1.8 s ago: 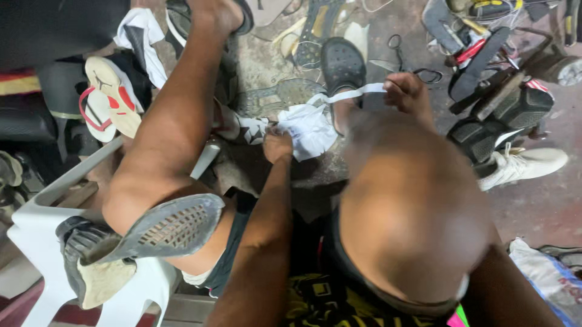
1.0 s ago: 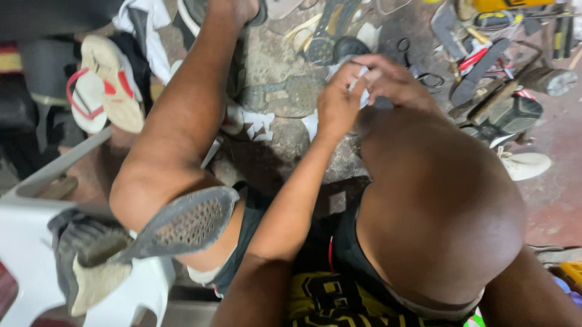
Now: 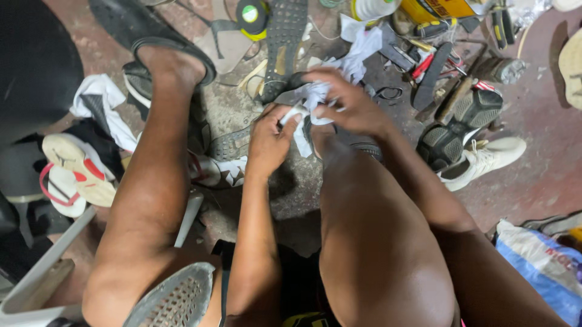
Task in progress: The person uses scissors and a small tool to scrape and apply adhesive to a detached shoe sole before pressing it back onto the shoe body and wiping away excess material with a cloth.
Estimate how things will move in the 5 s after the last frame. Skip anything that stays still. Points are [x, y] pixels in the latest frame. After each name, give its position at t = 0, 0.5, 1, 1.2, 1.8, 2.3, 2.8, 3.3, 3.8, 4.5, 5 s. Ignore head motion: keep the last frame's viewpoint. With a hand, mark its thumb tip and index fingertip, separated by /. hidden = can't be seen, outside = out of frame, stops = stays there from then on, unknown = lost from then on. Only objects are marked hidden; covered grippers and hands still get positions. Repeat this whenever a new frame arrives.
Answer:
ragged white cloth: [314, 96] [306, 98] [312, 95] [312, 99] [325, 92] [328, 92] [340, 79] [345, 58] [345, 49] [341, 70] [342, 70]
clear bottle with green label: hidden outside outside outside outside outside outside outside [327, 4] [321, 55] [320, 60]
left hand: [296, 116]/[295, 110] [286, 96]/[287, 91] [299, 102]/[291, 87] [279, 104]/[277, 89] [329, 102]/[333, 97] [312, 90]/[313, 84] [338, 80]/[338, 71] [336, 4]/outside [333, 32]/outside [322, 84]/[306, 50] [322, 90]/[303, 61]
right hand: [319, 114]/[312, 79] [305, 109]/[302, 85] [326, 86]/[316, 79] [350, 88]/[346, 86] [332, 91]/[328, 86] [335, 92]/[334, 86] [343, 72]/[340, 64] [364, 50]/[363, 48] [365, 17]/[366, 12] [340, 35]/[339, 34] [338, 41]/[337, 41]

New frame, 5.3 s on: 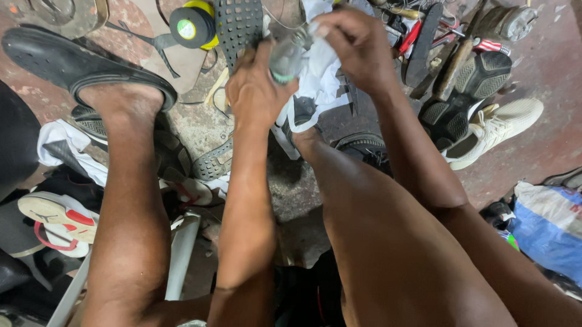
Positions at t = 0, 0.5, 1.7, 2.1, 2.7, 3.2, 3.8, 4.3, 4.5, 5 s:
ragged white cloth: [318, 74] [316, 75] hidden outside outside outside outside outside outside outside
clear bottle with green label: [286, 59] hidden [214, 16] stops
left hand: [293, 76]/[272, 45] [294, 2]/[274, 6] outside outside outside outside outside outside outside outside
right hand: [322, 32]/[318, 30] [347, 62]/[341, 57] unknown

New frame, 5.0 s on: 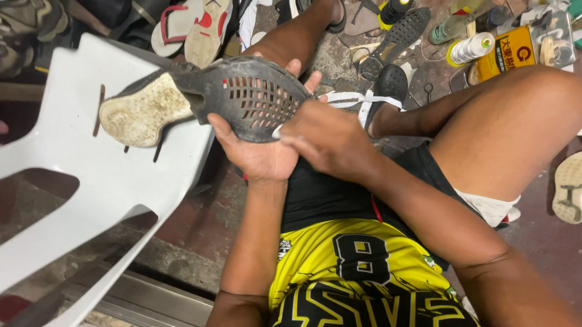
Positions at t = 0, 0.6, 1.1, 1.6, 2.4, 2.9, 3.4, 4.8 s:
ragged white cloth: [282, 134] [313, 103] [374, 116] [366, 101] stops
dark sneaker with peeled-back sole: [195, 98] [203, 99] [214, 97] [289, 105] [296, 65] [239, 92] [213, 104] [212, 89]
left hand: [202, 119]/[247, 62] [217, 116]/[256, 72] [257, 120]/[267, 64] [291, 119]/[300, 88] [285, 114]/[294, 107] [233, 128]/[249, 101] [235, 125]/[245, 105] [238, 118]/[253, 104]
right hand: [293, 137]/[290, 124] [311, 107]/[318, 97] [397, 104]/[401, 95] outside [461, 111]/[471, 112] [530, 70]/[539, 74] unknown

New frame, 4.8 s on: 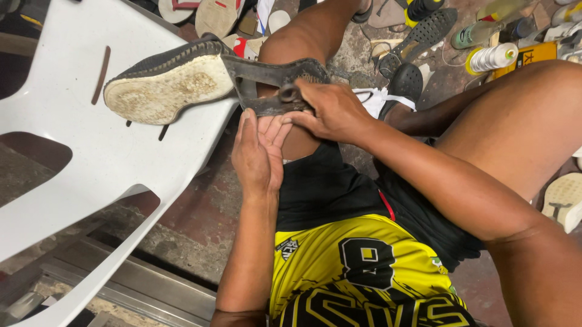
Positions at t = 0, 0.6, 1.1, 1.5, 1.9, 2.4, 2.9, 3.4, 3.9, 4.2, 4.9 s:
dark sneaker with peeled-back sole: [220, 82] [222, 83] [225, 79] [225, 81] [229, 80] [228, 82] [232, 78] stops
rusty metal scissors: [305, 94] [323, 101] [318, 96] [324, 103] [320, 99] [325, 100] [342, 98] [343, 103] [336, 105] [332, 108] [333, 110]
left hand: [244, 116]/[261, 100] [248, 112]/[265, 105] [247, 111]/[267, 104] [252, 108]/[270, 107] [247, 110]/[265, 106] [246, 107]/[263, 111] [253, 108]/[268, 117] [255, 109]/[269, 119] [254, 109]/[269, 114] [251, 110]/[266, 113] [249, 110]/[264, 113]
right hand: [284, 121]/[296, 95] [290, 123]/[309, 104] [291, 126]/[303, 90] [289, 119]/[306, 101] [299, 116]/[299, 95] [292, 131]/[307, 99] [293, 135]/[311, 103] [292, 140]/[305, 103] [291, 141]/[295, 103] [291, 135]/[305, 101] [288, 132]/[305, 108]

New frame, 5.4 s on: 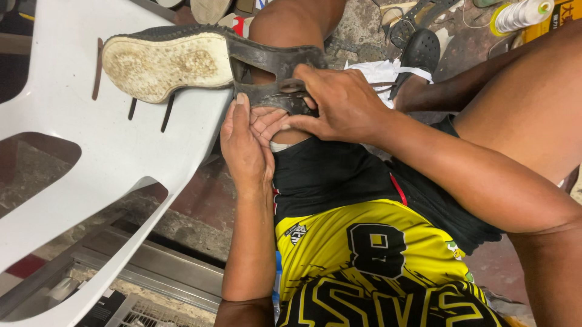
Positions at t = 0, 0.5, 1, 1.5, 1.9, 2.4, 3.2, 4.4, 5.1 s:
dark sneaker with peeled-back sole: [220, 62] [220, 65] [219, 66] [220, 66] [223, 65] [221, 68] [224, 68] [225, 74] [224, 75]
left hand: [239, 98]/[256, 98] [239, 100]/[255, 100] [238, 101]/[255, 101] [237, 103]/[253, 101] [240, 104]/[259, 101] [244, 107]/[264, 104] [247, 106]/[266, 104] [245, 108]/[270, 106] [246, 111]/[273, 116]
right hand: [287, 126]/[299, 87] [282, 121]/[297, 87] [281, 122]/[298, 90] [285, 122]/[296, 87] [286, 117]/[296, 91] [280, 115]/[296, 90] [283, 111]/[299, 87] [284, 119]/[288, 90] [281, 116]/[300, 92]

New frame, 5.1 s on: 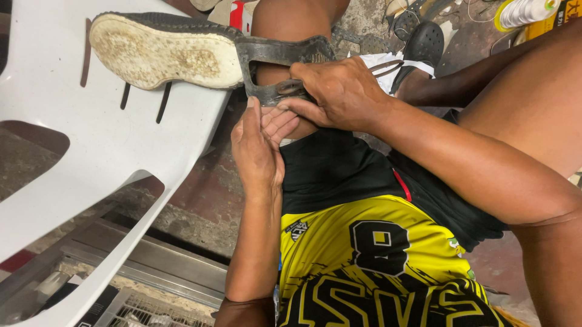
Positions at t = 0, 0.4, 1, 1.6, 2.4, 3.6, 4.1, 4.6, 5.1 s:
rusty metal scissors: [333, 79] [334, 75] [335, 76] [340, 75] [336, 80] [334, 76] [331, 80] [351, 78] [348, 80]
right hand: [285, 106]/[305, 82] [286, 110]/[299, 77] [289, 110]/[301, 82] [296, 113]/[308, 81] [291, 112]/[308, 82] [292, 111]/[302, 78] [298, 107]/[300, 82] stops

